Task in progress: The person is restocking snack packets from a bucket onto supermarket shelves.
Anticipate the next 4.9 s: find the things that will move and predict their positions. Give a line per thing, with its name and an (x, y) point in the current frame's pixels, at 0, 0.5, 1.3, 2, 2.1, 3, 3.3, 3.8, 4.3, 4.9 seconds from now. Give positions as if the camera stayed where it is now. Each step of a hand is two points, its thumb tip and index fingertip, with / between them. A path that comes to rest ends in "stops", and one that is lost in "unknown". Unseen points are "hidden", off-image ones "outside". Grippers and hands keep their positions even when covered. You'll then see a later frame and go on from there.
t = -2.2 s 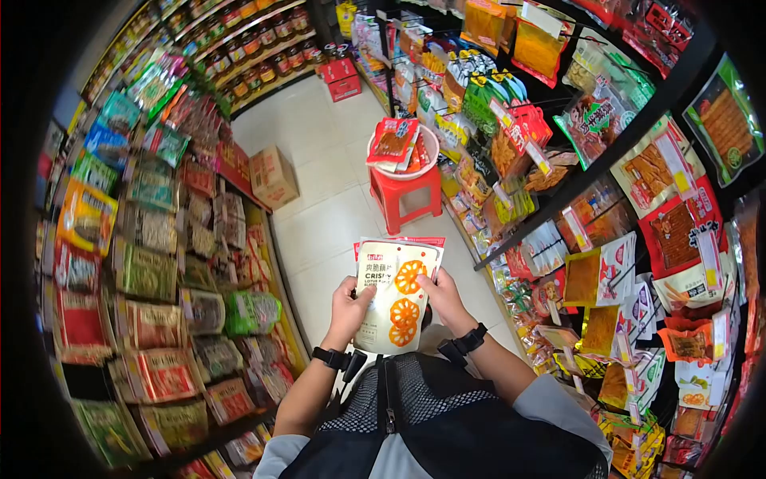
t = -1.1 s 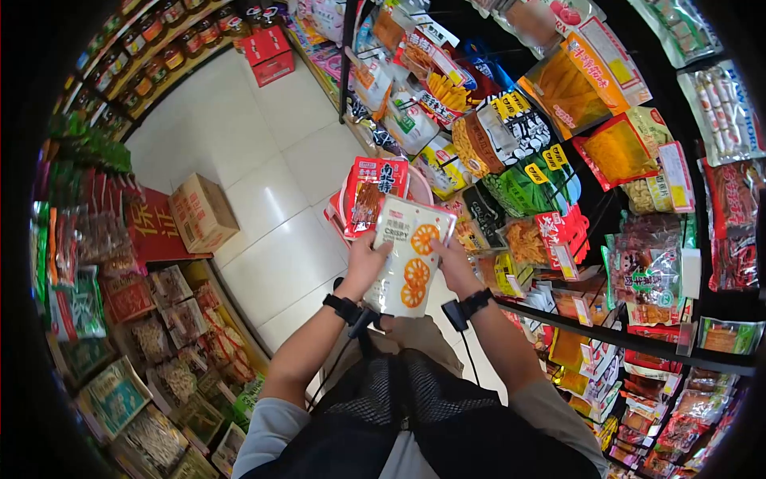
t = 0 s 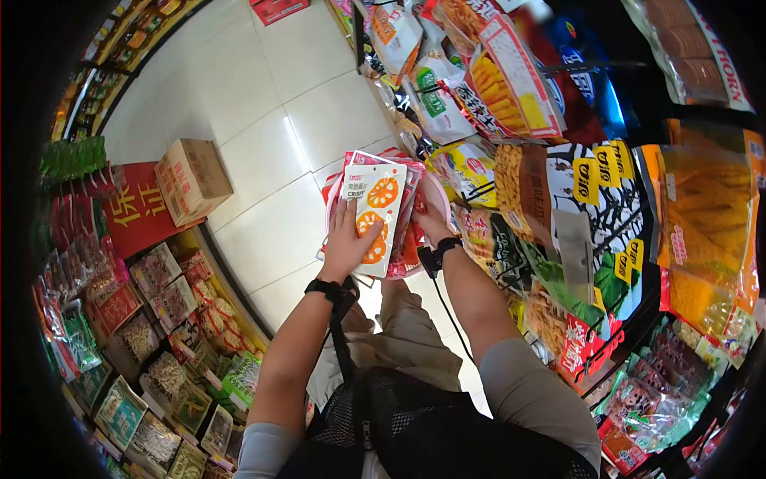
white lotus root snack packets: (371, 218) (370, 207) (375, 199) (358, 202) (358, 205) (380, 196) (362, 200) (351, 211) (349, 213) (348, 233)
stack of red snack packets: (408, 213) (403, 213) (408, 207) (397, 215) (399, 216) (410, 223) (392, 223) (386, 229) (379, 232) (387, 232)
green fish snack packet: hidden hidden hidden hidden hidden (452, 213) (417, 206) (427, 199) (409, 211) (446, 213)
left hand: (379, 226)/(350, 201) (374, 213)/(355, 192) (377, 204)/(359, 184) (359, 200)/(352, 186) (360, 205)/(353, 187) (375, 209)/(360, 196) (374, 227)/(348, 205) (361, 226)/(347, 207) (351, 217)/(342, 202) (311, 283)/(305, 271)
right hand: (410, 209)/(415, 198) (403, 209)/(409, 192) (409, 215)/(407, 205) (405, 220)/(408, 205) (407, 218)/(412, 201) (425, 245)/(445, 230) (402, 244)/(426, 216) (412, 230)/(433, 201) (404, 229)/(415, 214) (454, 241)/(460, 235)

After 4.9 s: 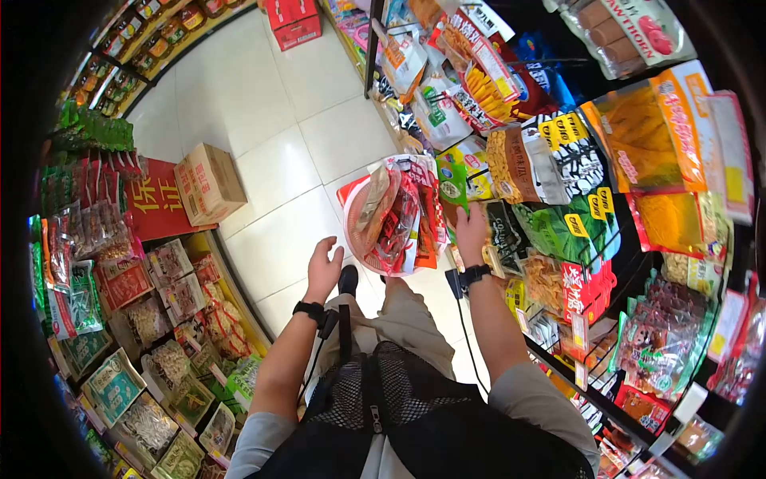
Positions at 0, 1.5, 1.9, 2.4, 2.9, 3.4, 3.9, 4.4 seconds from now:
green fish snack packet: (452, 187) outside outside outside outside outside outside outside
left hand: (340, 249)/(334, 240) (481, 475)/(477, 471) outside outside outside outside outside outside
right hand: (460, 208)/(464, 205) outside outside outside outside outside outside outside

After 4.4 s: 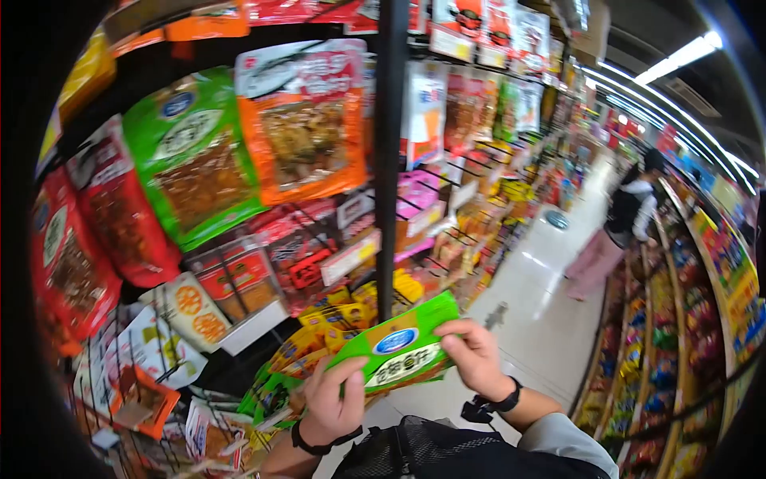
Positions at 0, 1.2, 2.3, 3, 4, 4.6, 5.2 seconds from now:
green fish snack packet: (401, 348) (336, 129) (313, 129) stops
left hand: (358, 373)/(361, 359) (299, 51)/(307, 35) (292, 111)/(283, 96) outside/(241, 448) outside outside outside
right hand: (445, 341)/(435, 332) (408, 65)/(388, 50) (386, 173)/(381, 116) (419, 224)/(416, 199) outside (265, 471)/(269, 470) (373, 172)/(384, 154)

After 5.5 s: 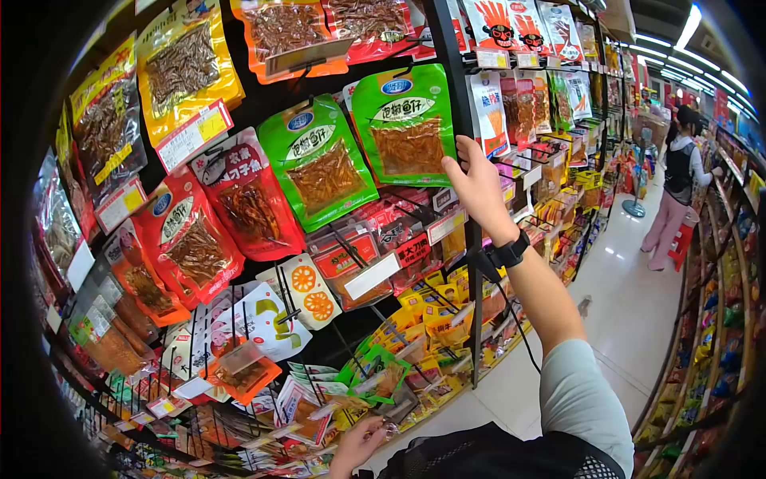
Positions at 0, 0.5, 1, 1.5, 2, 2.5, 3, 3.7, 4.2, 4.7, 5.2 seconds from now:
green fish snack packet: (405, 126) (404, 131) (428, 120) (352, 176) (342, 168) (342, 177) (318, 166) (311, 178) stops
left hand: (384, 433)/(379, 421) (409, 407)/(409, 381) (378, 230)/(355, 175) (311, 151)/(289, 120) (303, 137)/(293, 104) (297, 146)/(294, 118) (285, 189)/(286, 177) (345, 467)/(346, 466) outside outside outside
right hand: (447, 160)/(460, 137) (437, 133)/(443, 117) (480, 103)/(480, 81) (407, 155)/(398, 127) (395, 152)/(388, 115) (387, 158)/(373, 134) (369, 178)/(357, 152) (389, 435)/(391, 437) outside outside outside

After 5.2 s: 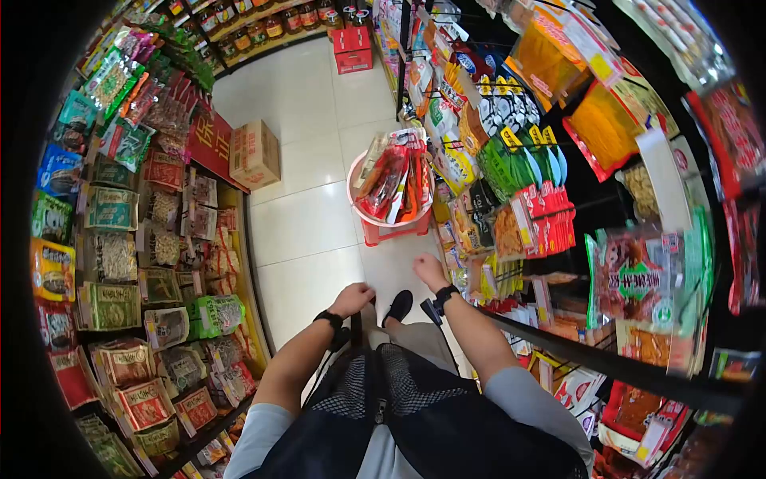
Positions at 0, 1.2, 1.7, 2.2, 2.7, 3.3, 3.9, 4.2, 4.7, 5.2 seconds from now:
white spicy strip snack packet: (424, 165) (424, 149) (441, 168) (464, 388) outside outside outside outside outside outside
left hand: (374, 291)/(368, 297) (411, 202)/(409, 207) (416, 175)/(427, 181) (441, 375)/(453, 375) outside outside outside outside outside outside
right hand: (416, 260)/(415, 260) (437, 172)/(438, 174) (453, 221)/(451, 222) (451, 409)/(458, 395) outside outside outside outside outside outside

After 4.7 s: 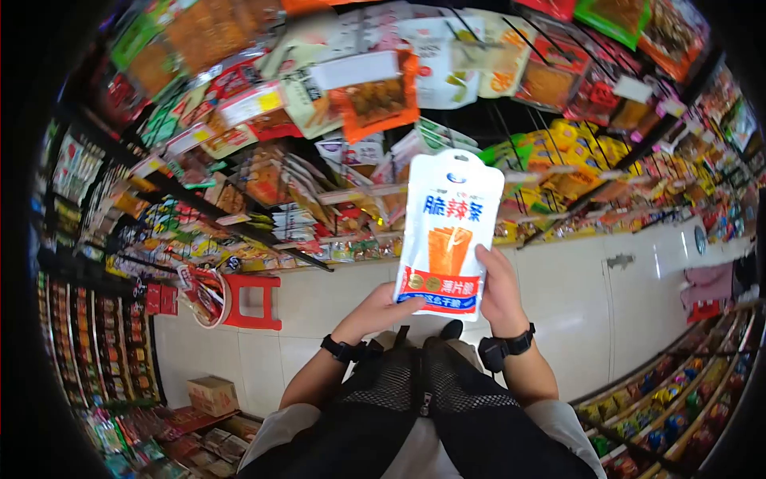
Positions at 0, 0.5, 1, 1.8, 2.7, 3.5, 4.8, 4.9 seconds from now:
white spicy strip snack packet: (448, 236) (354, 255) (290, 277) (283, 284) (540, 335) (664, 324) hidden hidden
left hand: (423, 303)/(430, 291) (342, 327)/(355, 323) (286, 341)/(301, 337) (295, 357)/(304, 345) (494, 372)/(499, 359) (641, 335)/(637, 333) unknown
right hand: (481, 248)/(466, 241) (385, 267)/(373, 260) (311, 284)/(308, 276) (298, 300)/(296, 288) (562, 365)/(552, 348) (674, 345)/(671, 336) unknown

